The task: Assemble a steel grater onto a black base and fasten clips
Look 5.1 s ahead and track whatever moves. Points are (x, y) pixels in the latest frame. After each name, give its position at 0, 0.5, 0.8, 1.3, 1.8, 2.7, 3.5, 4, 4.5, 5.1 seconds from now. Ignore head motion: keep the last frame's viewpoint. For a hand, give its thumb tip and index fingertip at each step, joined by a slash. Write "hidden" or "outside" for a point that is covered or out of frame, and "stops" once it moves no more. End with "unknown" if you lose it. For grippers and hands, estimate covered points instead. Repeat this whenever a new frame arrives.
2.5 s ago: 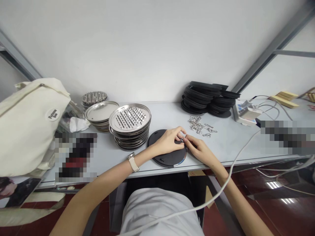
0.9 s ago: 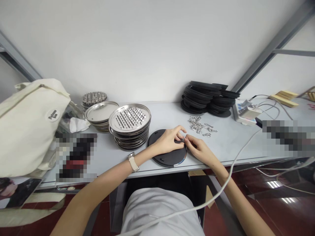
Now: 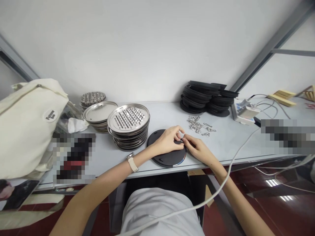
left hand: (183, 145)/(185, 136) (183, 144)/(186, 136) (183, 144)/(187, 136) (183, 145)/(187, 135) (182, 143)/(185, 134) (183, 143)/(186, 137) (181, 143)/(186, 134) (180, 144)/(179, 140) stops

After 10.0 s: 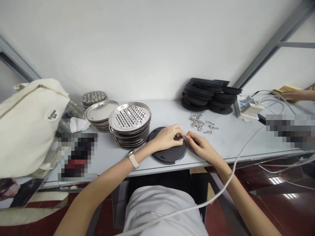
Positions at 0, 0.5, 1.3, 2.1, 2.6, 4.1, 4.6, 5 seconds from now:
left hand: (183, 141)/(184, 139) (184, 144)/(186, 137) (184, 143)/(183, 141) (183, 140)/(184, 138) (184, 143)/(185, 136) (184, 143)/(186, 134) (183, 143)/(187, 133) (184, 143)/(189, 133)

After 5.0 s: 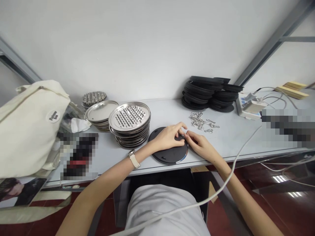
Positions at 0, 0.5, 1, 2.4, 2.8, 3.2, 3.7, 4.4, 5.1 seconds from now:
left hand: (184, 142)/(189, 131) (184, 141)/(188, 132) (183, 141)/(186, 131) (185, 141)/(184, 138) (186, 142)/(185, 139) (186, 142)/(185, 139) (184, 143)/(186, 135) (184, 142)/(184, 138) (183, 142)/(184, 138)

